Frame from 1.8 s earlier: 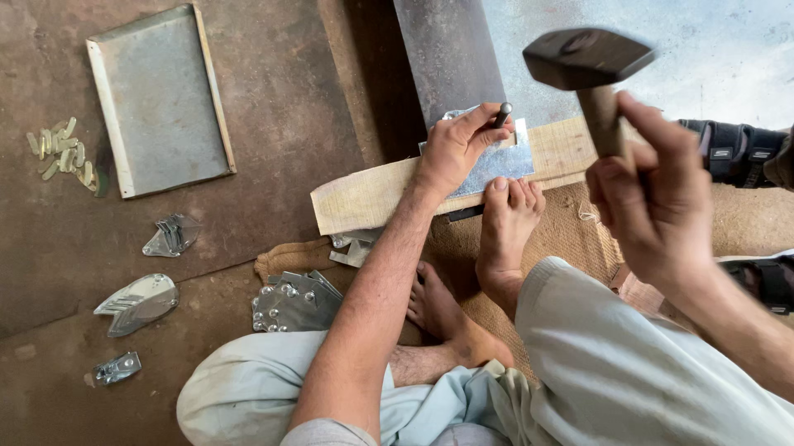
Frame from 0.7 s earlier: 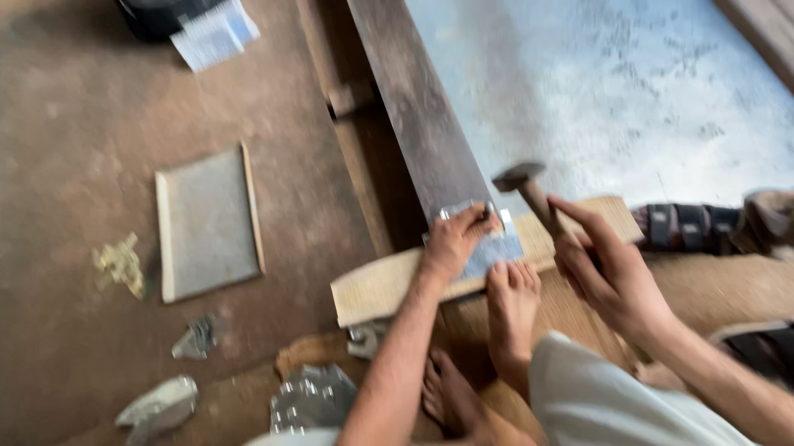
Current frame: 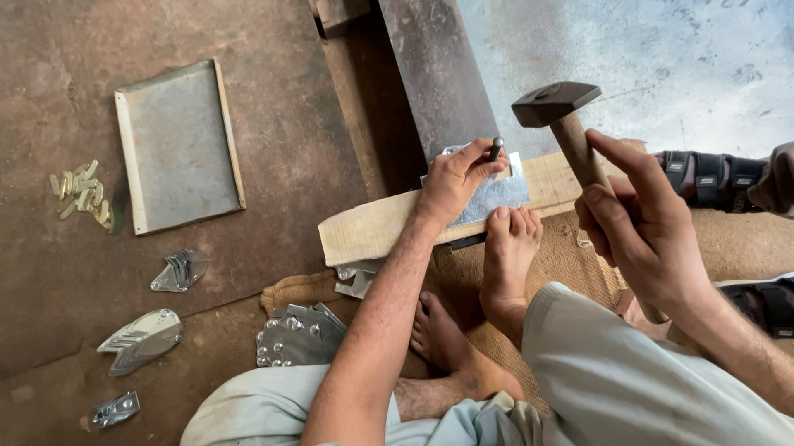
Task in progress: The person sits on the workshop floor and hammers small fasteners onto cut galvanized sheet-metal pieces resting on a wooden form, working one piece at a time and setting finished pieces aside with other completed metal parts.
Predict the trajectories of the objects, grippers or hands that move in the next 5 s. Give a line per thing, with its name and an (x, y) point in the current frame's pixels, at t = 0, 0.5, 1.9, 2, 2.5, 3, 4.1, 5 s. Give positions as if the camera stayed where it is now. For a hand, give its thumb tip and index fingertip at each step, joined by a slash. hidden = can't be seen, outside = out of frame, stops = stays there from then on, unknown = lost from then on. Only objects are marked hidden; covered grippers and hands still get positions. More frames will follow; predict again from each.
wooden-handled hammer: (581, 159) (588, 158) (569, 157) (574, 145) (566, 155) (582, 152) (609, 148) (592, 162)
steel punch: (495, 150) (498, 152) (502, 151) (499, 152) (500, 152) (505, 156) (510, 159) (512, 165)
left hand: (500, 166)/(504, 150) (502, 168)/(505, 150) (502, 166)/(504, 152) (500, 170)/(505, 148) (506, 170)/(511, 155) (507, 171)/(512, 153) (511, 175)/(515, 156) (514, 184)/(516, 166)
right hand: (594, 198)/(591, 140) (602, 201)/(602, 143) (593, 189)/(581, 142) (595, 194)/(585, 145) (599, 195)/(581, 154) (607, 184)/(599, 139) (627, 173)/(620, 125) (618, 195)/(601, 154)

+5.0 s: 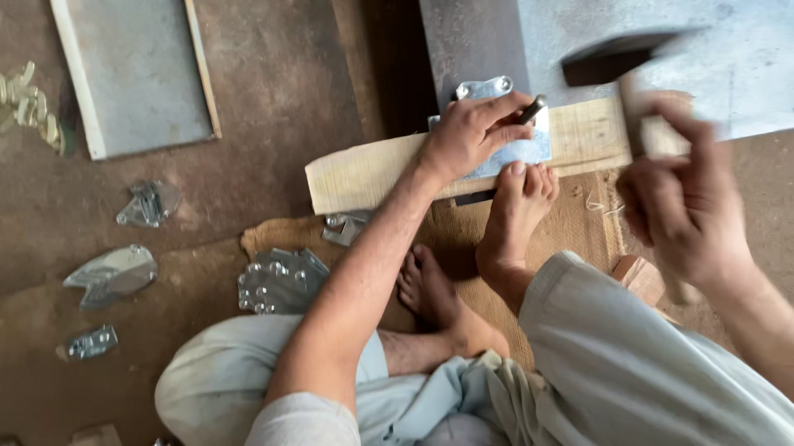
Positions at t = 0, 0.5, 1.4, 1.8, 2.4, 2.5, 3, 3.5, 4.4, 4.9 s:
wooden-handled hammer: (635, 118) (660, 118) (664, 128) (628, 132) (632, 140) (681, 126) (629, 147) (607, 156) (576, 160) (505, 155)
steel punch: (531, 110) (531, 116) (531, 124) (531, 126) (530, 131) (531, 132) (531, 134) (526, 141) (444, 63) (443, 70)
left hand: (530, 133)/(534, 112) (528, 138)/(533, 114) (530, 147)/(532, 125) (527, 149)/(534, 127) (526, 156)/(534, 125) (528, 156)/(534, 128) (523, 163)/(532, 127) (524, 160)/(533, 135) (454, 69)/(462, 72) (455, 78)/(453, 78)
right hand: (658, 160)/(649, 108) (675, 153)/(685, 89) (682, 164)/(692, 109) (651, 183)/(648, 132) (649, 184)/(641, 135) (694, 164)/(710, 101) (645, 200)/(638, 145) (636, 205)/(623, 155) (596, 207)/(591, 150) (528, 192)/(518, 135)

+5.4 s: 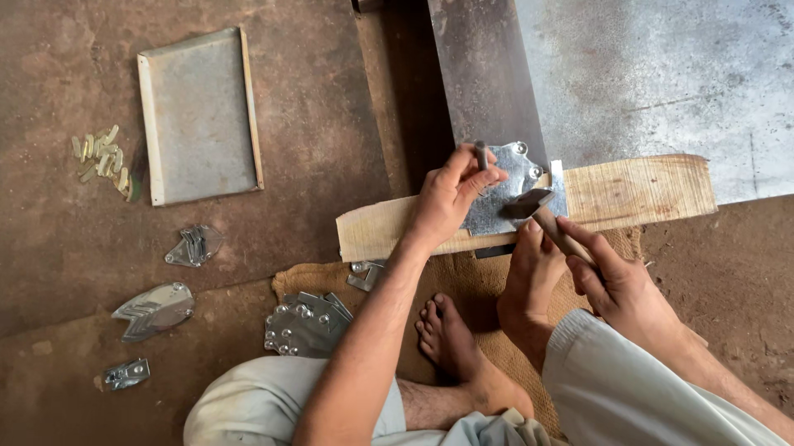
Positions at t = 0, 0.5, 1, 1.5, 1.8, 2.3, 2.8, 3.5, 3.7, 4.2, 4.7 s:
wooden-handled hammer: (550, 227) (561, 207) (579, 205) (673, 184) (552, 169) (632, 157) (554, 175) (576, 168) (562, 175) (596, 184) (606, 182)
steel punch: (481, 157) (462, 144) (488, 156) (490, 157) (490, 157) (493, 161) (495, 163) (500, 166) (499, 168) (503, 171) (505, 176)
left hand: (491, 175)/(494, 165) (474, 150)/(472, 143) (496, 172)/(499, 158) (499, 171)/(496, 159) (500, 172)/(499, 157) (500, 174)/(498, 158) (505, 178)/(506, 162) (505, 182)/(505, 163) (506, 183)/(514, 167) (509, 187)/(510, 168) (511, 191)/(509, 171)
right hand: (571, 263)/(566, 224) (585, 245)/(580, 198) (607, 252)/(595, 200) (682, 246)/(708, 152) (585, 223)/(574, 164) (642, 217)/(643, 148) (596, 233)/(579, 181) (611, 224)/(594, 169) (606, 231)/(587, 179) (622, 225)/(621, 167) (631, 226)/(627, 165)

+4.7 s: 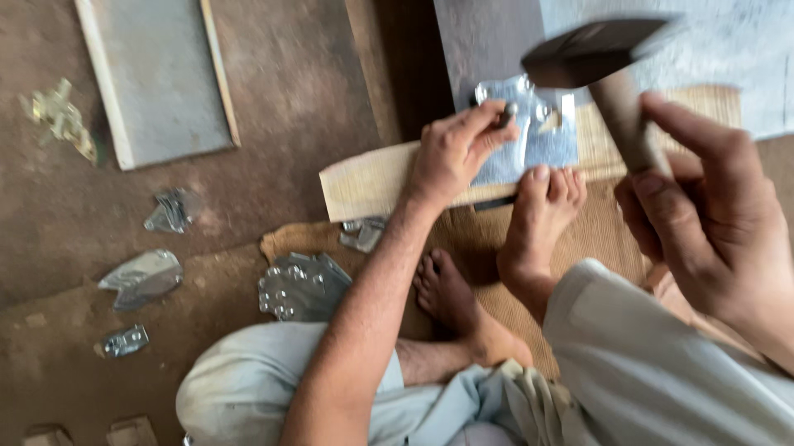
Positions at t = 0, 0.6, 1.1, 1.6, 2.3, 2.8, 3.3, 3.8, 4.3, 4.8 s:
wooden-handled hammer: (624, 118) (650, 120) (646, 139) (656, 128) (584, 135) (610, 135) (654, 125) (605, 115) (593, 133) (632, 145)
steel punch: (506, 116) (481, 99) (502, 118) (509, 119) (508, 124) (517, 125) (518, 125) (515, 129) (515, 132) (515, 137)
left hand: (512, 133)/(511, 111) (498, 119)/(497, 108) (510, 141)/(514, 116) (512, 139)/(516, 114) (513, 141)/(521, 119) (521, 145)/(520, 123) (519, 148)/(520, 123) (519, 150)/(518, 129) (518, 155)/(521, 136) (522, 161)/(518, 138)
right hand: (649, 167)/(651, 95) (672, 199)/(680, 106) (679, 207)/(680, 117) (673, 169)/(698, 97) (633, 197)/(619, 139) (645, 194)/(648, 131) (682, 161)/(697, 89) (642, 184)/(627, 123) (638, 198)/(622, 141) (658, 195)/(667, 130)

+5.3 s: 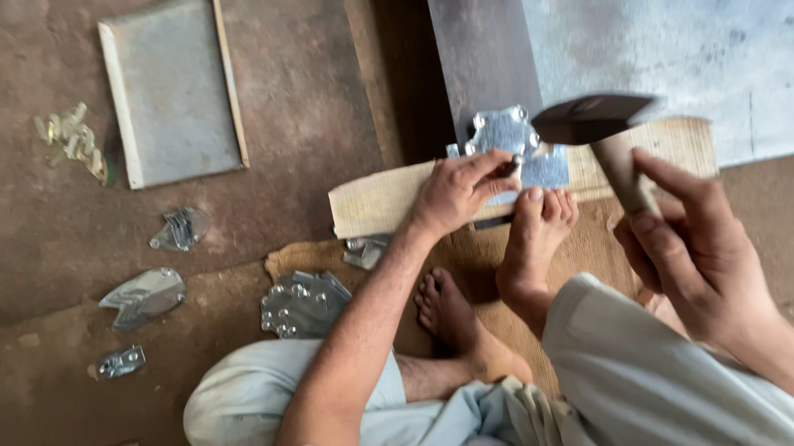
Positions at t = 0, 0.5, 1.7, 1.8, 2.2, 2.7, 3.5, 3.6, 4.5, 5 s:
wooden-handled hammer: (618, 167) (636, 200) (671, 180) (662, 181) (647, 167) (614, 136) (667, 155) (606, 145) (606, 150) (591, 156)
steel punch: (511, 167) (476, 93) (526, 116) (524, 119) (529, 124) (531, 128) (537, 131) (534, 133) stops
left hand: (515, 186)/(513, 167) (501, 105)/(489, 97) (526, 134)/(536, 118) (528, 139)/(540, 123) (531, 140)/(541, 119) (533, 140)/(542, 120) (541, 146)/(547, 126) (538, 146)/(543, 126) (539, 152)/(546, 117) (538, 153)/(539, 132)
right hand: (642, 205)/(635, 143) (654, 253)/(659, 196) (675, 234)/(694, 170) (670, 235)/(683, 173) (661, 230)/(664, 163) (647, 198)/(632, 145) (678, 186)/(688, 126) (636, 205)/(631, 154) (638, 204)/(640, 150) (627, 213)/(620, 163)

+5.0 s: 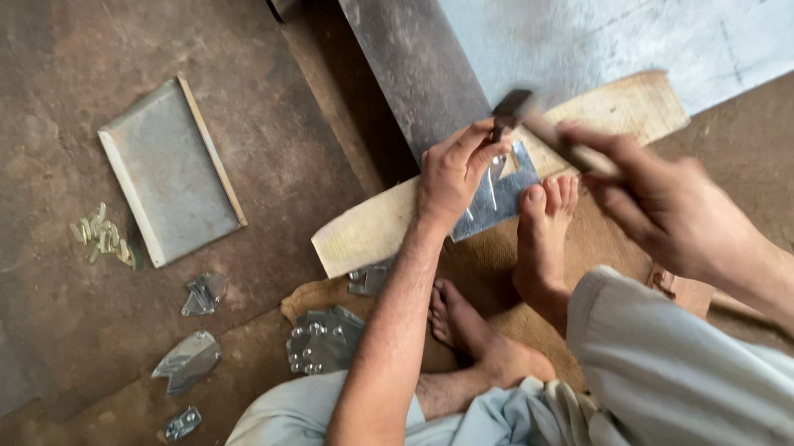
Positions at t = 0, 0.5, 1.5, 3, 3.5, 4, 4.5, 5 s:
wooden-handled hammer: (555, 139) (529, 169) (515, 130) (535, 140) (544, 110) (523, 122) (559, 169) (542, 187)
steel punch: (496, 133) (424, 122) (459, 135) (465, 140) (462, 143) (451, 143) (470, 137) (474, 141)
cut galvanized metal plate: (490, 188) (490, 188) (490, 188) (490, 188) (490, 188) (490, 188) (497, 197) (490, 217)
left hand: (506, 146)/(502, 125) (438, 133)/(444, 114) (467, 151)/(471, 135) (472, 155)/(476, 142) (465, 158)/(472, 145) (457, 157)/(463, 147) (485, 154)/(471, 141) (489, 156)/(493, 139)
right hand: (604, 188)/(586, 138) (558, 201)/(544, 161) (562, 176)/(539, 118) (574, 170)/(547, 119) (577, 155)/(557, 93) (563, 164)/(546, 123) (584, 203)/(577, 162) (566, 219)/(556, 175)

